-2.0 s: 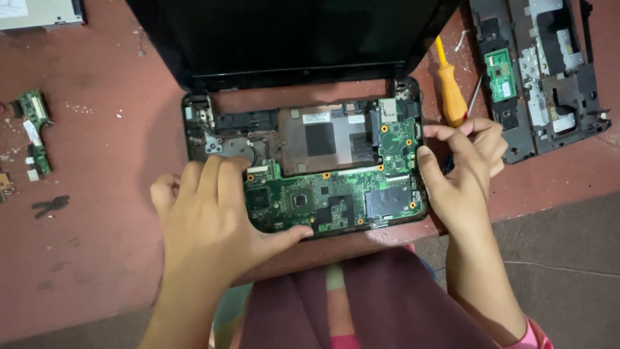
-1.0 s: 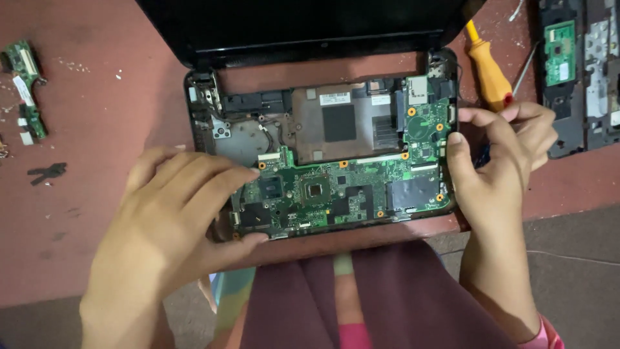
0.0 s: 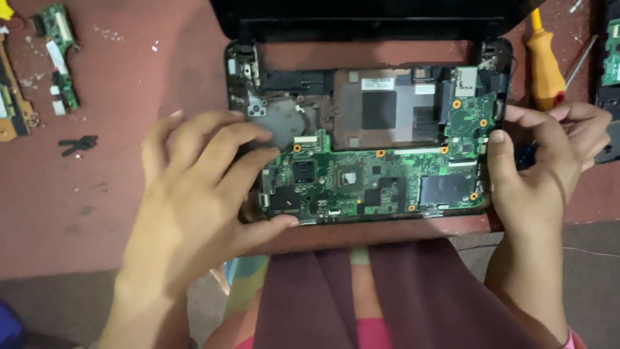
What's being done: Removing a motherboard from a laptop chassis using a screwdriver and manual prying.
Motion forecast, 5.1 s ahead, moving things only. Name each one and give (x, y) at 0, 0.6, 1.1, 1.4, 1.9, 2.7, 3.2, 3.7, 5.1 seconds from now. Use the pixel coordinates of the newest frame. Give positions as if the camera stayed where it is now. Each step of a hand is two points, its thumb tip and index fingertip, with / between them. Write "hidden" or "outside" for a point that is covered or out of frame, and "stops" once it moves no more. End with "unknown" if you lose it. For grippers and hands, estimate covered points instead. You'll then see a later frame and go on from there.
green L-shaped motherboard: (395, 170) (395, 170) (395, 170) (395, 170) (397, 169) (397, 168) (367, 185) (363, 182) (379, 171)
left hand: (283, 220)/(274, 152) (276, 156)/(274, 153) (319, 157)/(309, 105) (344, 158)/(317, 112) (332, 149)/(327, 131) (329, 155)/(321, 116) (337, 233)/(276, 121) (324, 230)/(277, 132) (300, 225)/(261, 144)
right hand: (499, 137)/(510, 114) (502, 136)/(514, 113) (502, 134)/(515, 112) (499, 136)/(514, 114) (501, 138)/(511, 115) (494, 142)/(518, 112) (352, 143)/(326, 116) (333, 145)/(309, 123) (449, 158)/(458, 130)

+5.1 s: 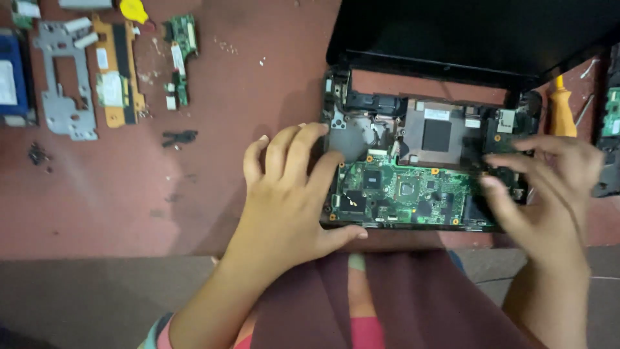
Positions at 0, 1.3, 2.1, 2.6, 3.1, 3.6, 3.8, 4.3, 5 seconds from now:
green L-shaped motherboard: (445, 188) (442, 188) (441, 184) (451, 180) (478, 177) (498, 184) (498, 151) (506, 76) (514, 59)
left hand: (360, 232)/(338, 155) (352, 222)/(356, 162) (360, 215)/(364, 151) (391, 225)/(362, 156) (363, 235)/(352, 164) (352, 249)/(347, 193) (296, 217)/(278, 157) (354, 102)/(358, 58) (390, 124)/(371, 40)
right hand: (483, 182)/(494, 158) (456, 223)/(487, 159) (445, 234)/(474, 162) (445, 240)/(484, 152) (453, 237)/(595, 143) (455, 237)/outside (456, 235)/outside (461, 238)/outside (530, 249)/(596, 187)

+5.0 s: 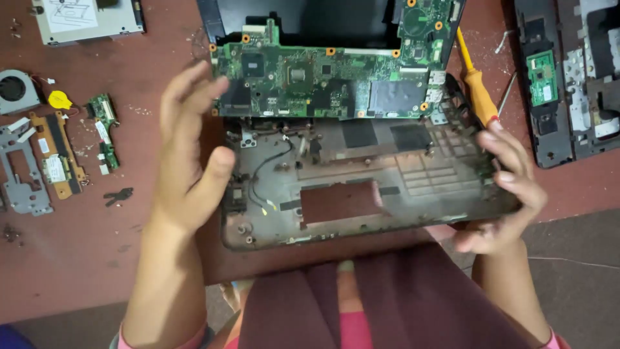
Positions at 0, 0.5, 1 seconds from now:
green L-shaped motherboard: (350, 72) (359, 72) (377, 97)
left hand: (234, 150)/(222, 82) (246, 120)/(182, 39) (216, 121)/(218, 108)
right hand: (453, 247)/(497, 174) (450, 195)/(446, 172) (439, 185)/(446, 154)

